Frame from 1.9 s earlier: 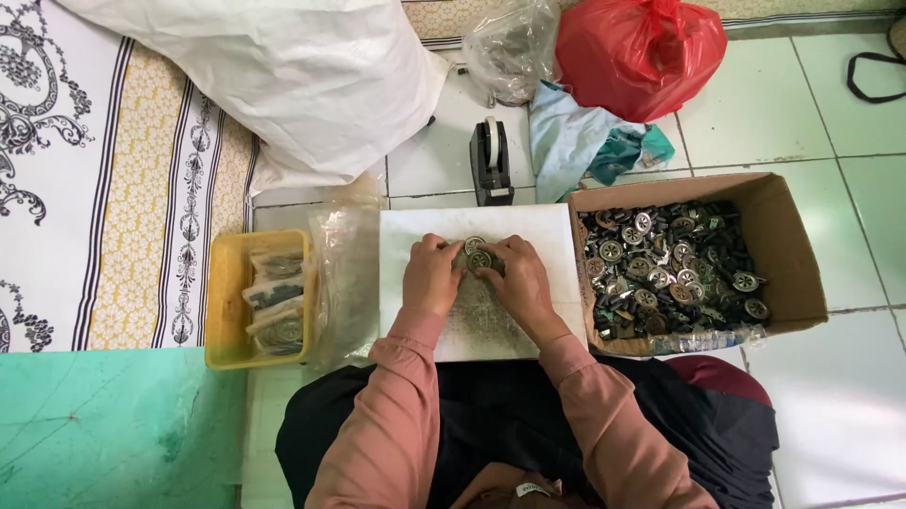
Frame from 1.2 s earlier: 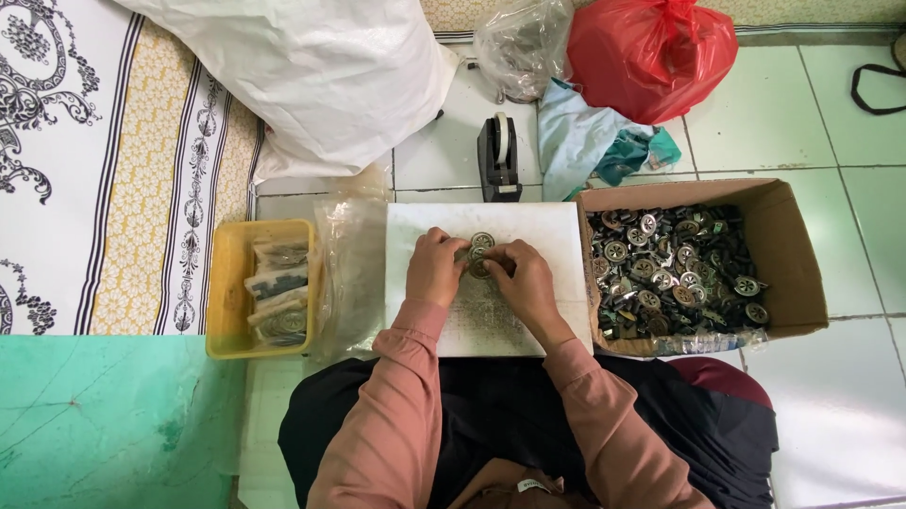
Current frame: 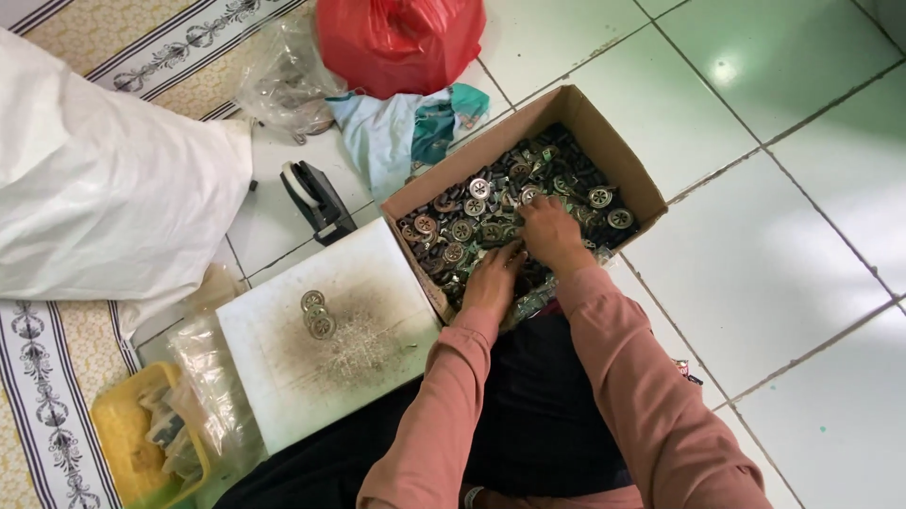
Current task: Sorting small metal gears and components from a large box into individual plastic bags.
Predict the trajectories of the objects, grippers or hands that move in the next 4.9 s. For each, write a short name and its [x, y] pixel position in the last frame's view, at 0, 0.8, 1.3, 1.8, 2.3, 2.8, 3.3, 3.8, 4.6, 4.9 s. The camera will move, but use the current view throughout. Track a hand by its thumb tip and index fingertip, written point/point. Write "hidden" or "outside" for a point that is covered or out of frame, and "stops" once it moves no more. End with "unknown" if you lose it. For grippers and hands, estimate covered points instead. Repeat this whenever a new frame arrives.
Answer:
round metal gear: hidden [497, 270] [344, 341] [284, 350] [290, 348] [303, 340] [317, 341] stops
round metal gear: hidden [514, 210] [482, 226] [327, 326] [334, 308] [321, 295] [318, 314] [323, 306] stops
left hand: [517, 272]/[523, 254] [495, 265]/[491, 240] [335, 346]/[323, 322] [267, 360]/[251, 345] [271, 357]/[259, 340] [283, 347]/[276, 331] [297, 349]/[287, 328] [308, 350]/[302, 332] [460, 286]/[453, 270] [454, 269]/[436, 234]
right hand: [521, 232]/[521, 213] [517, 216]/[513, 204] [483, 236]/[486, 228] [322, 336]/[325, 327] [329, 313]/[331, 298] [317, 300]/[315, 289] [321, 324]/[318, 307] [340, 304]/[331, 290] [467, 233]/[474, 224] [461, 246]/[460, 234]

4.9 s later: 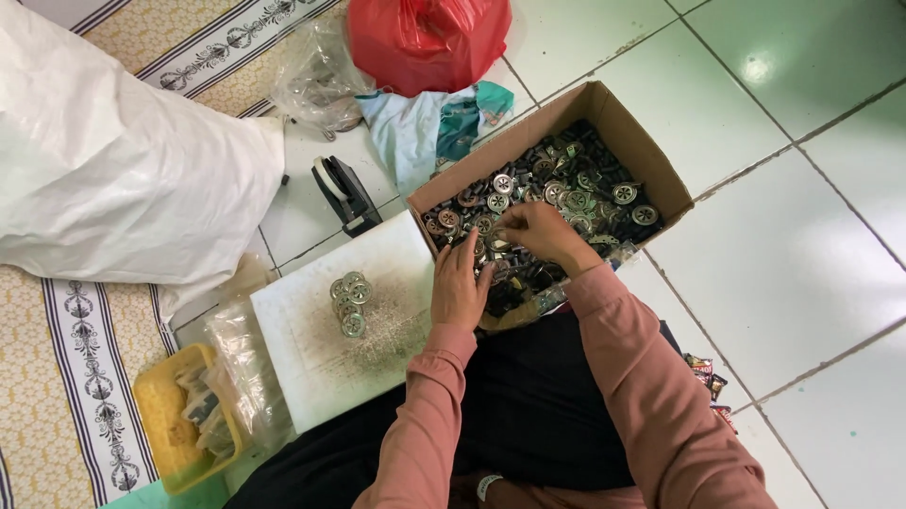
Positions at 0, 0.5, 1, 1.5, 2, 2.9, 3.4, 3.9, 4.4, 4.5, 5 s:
round metal gear: hidden [478, 263] [330, 349] [344, 338] [355, 331] [354, 330] [354, 330] [354, 330] hidden hidden hidden
round metal gear: [500, 235] [490, 256] [399, 297] [371, 298] [372, 324] [372, 320] [372, 320] [372, 320] hidden hidden hidden
round metal gear: hidden hidden hidden hidden hidden hidden hidden [494, 256] [403, 320] [360, 345] [362, 339]
round metal gear: hidden hidden hidden hidden hidden hidden hidden [505, 249] [493, 247] [453, 277] [379, 332]
left hand: [490, 261]/[474, 226] [480, 268]/[479, 254] [327, 356]/[320, 341] [335, 343]/[332, 330] [357, 345]/[345, 329] [477, 311]/[470, 284] [506, 266]/[504, 240] [497, 261]/[495, 237] [394, 316]/[394, 306] [356, 346]/[353, 334] [356, 345]/[350, 336]
right hand: [497, 239]/[495, 228] [490, 256]/[487, 248] [399, 302]/[394, 285] [366, 307]/[363, 295] [370, 325]/[368, 316] [544, 247]/[547, 229] [537, 242]/[530, 245] [505, 252]/[502, 241] [496, 246]/[492, 234] [451, 281]/[448, 263] [373, 335]/[371, 324]

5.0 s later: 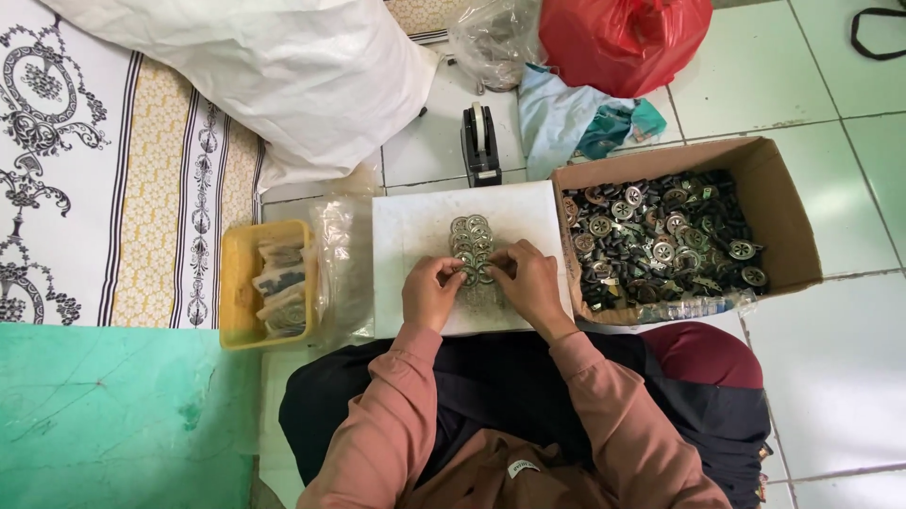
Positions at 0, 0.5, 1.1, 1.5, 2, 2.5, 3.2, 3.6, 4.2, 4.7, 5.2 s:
round metal gear: hidden hidden hidden hidden [597, 251] [462, 296] [464, 282] [462, 275] [469, 282] stops
round metal gear: hidden hidden hidden hidden [609, 252] [542, 279] [488, 283] stops
small clear plastic bag: hidden hidden hidden hidden hidden hidden hidden hidden [323, 258] [323, 245] [250, 244]
left hand: [462, 274]/[459, 264] [508, 269]/[507, 247] [627, 289]/[619, 269] [624, 286]/[615, 270] [604, 259]/[606, 237] [464, 295]/[469, 281] [464, 284]/[459, 271] [465, 283]/[451, 264] [276, 291]/[275, 279] [258, 293]/[252, 283] [275, 256]/[242, 246]
right hand: [488, 270]/[491, 260] [534, 250]/[535, 241] [626, 212]/[646, 174] [611, 236]/[622, 221] [632, 257]/[629, 245] [548, 288]/[551, 265] [481, 290]/[487, 272] [481, 298]/[487, 274] [449, 246]/[445, 237] [353, 240]/[336, 218] [310, 232]/[307, 228]

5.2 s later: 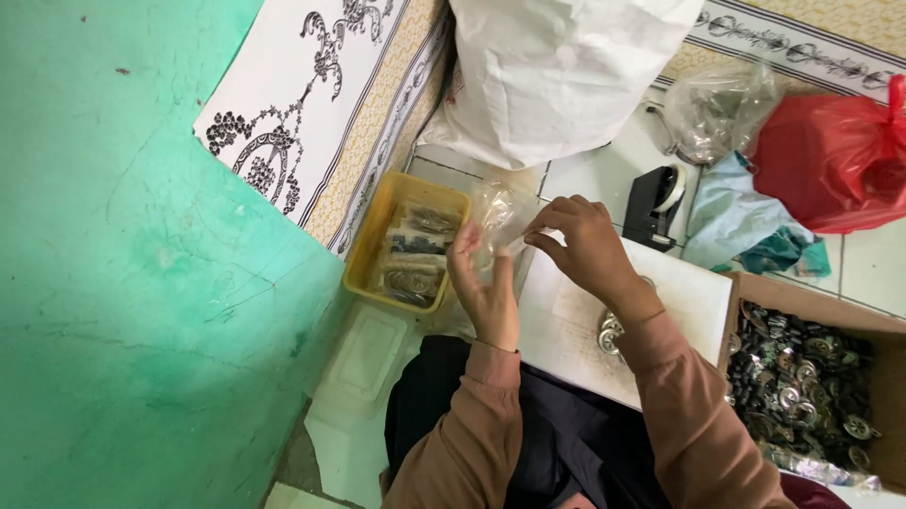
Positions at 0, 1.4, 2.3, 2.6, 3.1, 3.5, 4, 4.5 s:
round metal gear: [631, 355] [631, 355] [637, 355] [634, 355] [619, 344] [659, 371] hidden hidden
small clear plastic bag: [503, 233] [634, 392] [598, 368] [597, 364] [606, 367] [632, 392] outside outside
left hand: [504, 250]/[473, 224] [624, 388]/[614, 375] [590, 352]/[592, 341] [586, 346]/[583, 335] [595, 350]/[589, 338] [612, 365]/[612, 357] [708, 508]/[701, 493] outside
right hand: [530, 238]/[530, 233] [620, 424]/[629, 396] [646, 373]/[671, 357] [642, 373]/[664, 360] [620, 363]/[631, 341] [682, 406]/[690, 396] outside outside

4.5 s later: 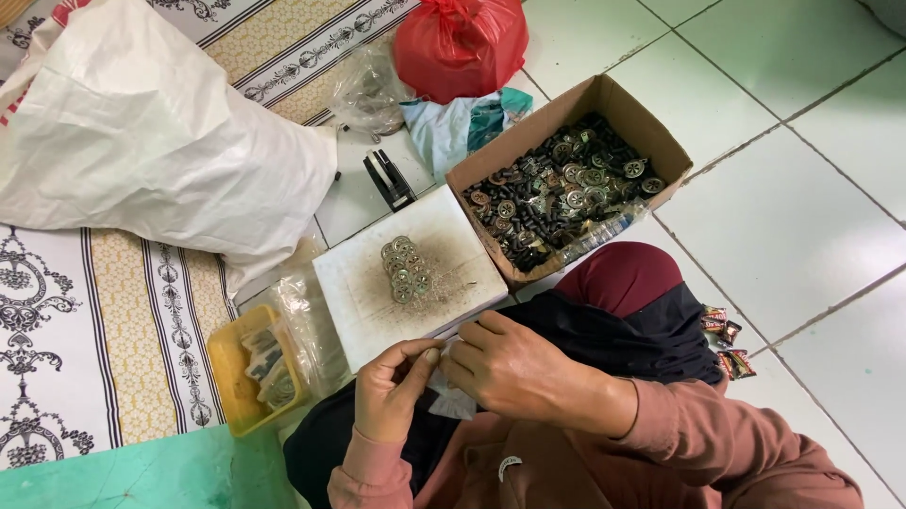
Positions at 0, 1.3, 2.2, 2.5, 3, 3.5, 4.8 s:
round metal gear: hidden hidden [431, 376] [441, 379] [426, 371] [414, 365] hidden
small clear plastic bag: [450, 385] [452, 403] [407, 381] [417, 386] [416, 358] [411, 359] [402, 342]
left hand: [434, 355]/[443, 347] [440, 389]/[433, 371] [346, 419]/[346, 411] [360, 406]/[350, 400] [370, 399]/[370, 384] [395, 381]/[393, 371] [387, 356]/[392, 360]
right hand: [446, 364]/[460, 362] [459, 394]/[432, 383] [466, 347]/[462, 348] [483, 349]/[478, 354] [471, 325]/[465, 325] [439, 363]/[432, 340] [418, 344]/[415, 345]

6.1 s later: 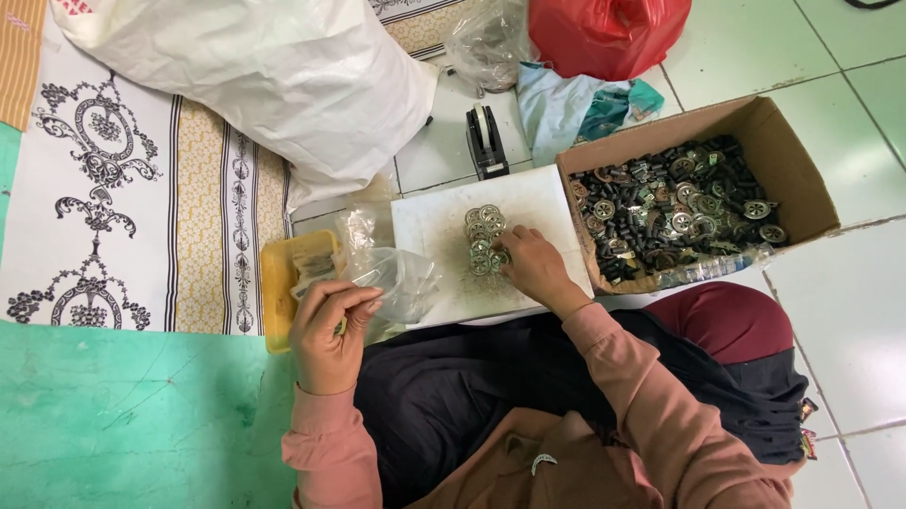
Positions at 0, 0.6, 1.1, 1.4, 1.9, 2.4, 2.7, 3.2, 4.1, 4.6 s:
round metal gear: [481, 264] [478, 264] [455, 262] [454, 279] hidden hidden hidden hidden hidden hidden
round metal gear: hidden hidden hidden hidden [482, 249] [493, 244] [498, 231] [464, 273] hidden hidden
round metal gear: hidden hidden hidden hidden hidden hidden [500, 253] [501, 251] [504, 247] [445, 260]
small clear plastic bag: [392, 286] [393, 296] [444, 294] [462, 305] [453, 281] [440, 285] [441, 284] [473, 297] [456, 277] [462, 298]
left hand: [371, 290]/[379, 288] [381, 299]/[392, 295] [437, 286]/[447, 288] [457, 288]/[462, 290] [434, 288]/[443, 287] [423, 288]/[432, 287] [430, 288]/[439, 287] [466, 278]/[473, 284] [445, 276]/[455, 280] [454, 280]/[463, 286]
right hand: [503, 271]/[500, 247] [482, 278]/[478, 254] [441, 277]/[441, 262] [468, 275]/[461, 268] [487, 262]/[489, 236] [490, 251]/[494, 242] [502, 230]/[506, 218] [466, 259]/[469, 264] [504, 257]/[508, 230] [451, 261]/[446, 253]

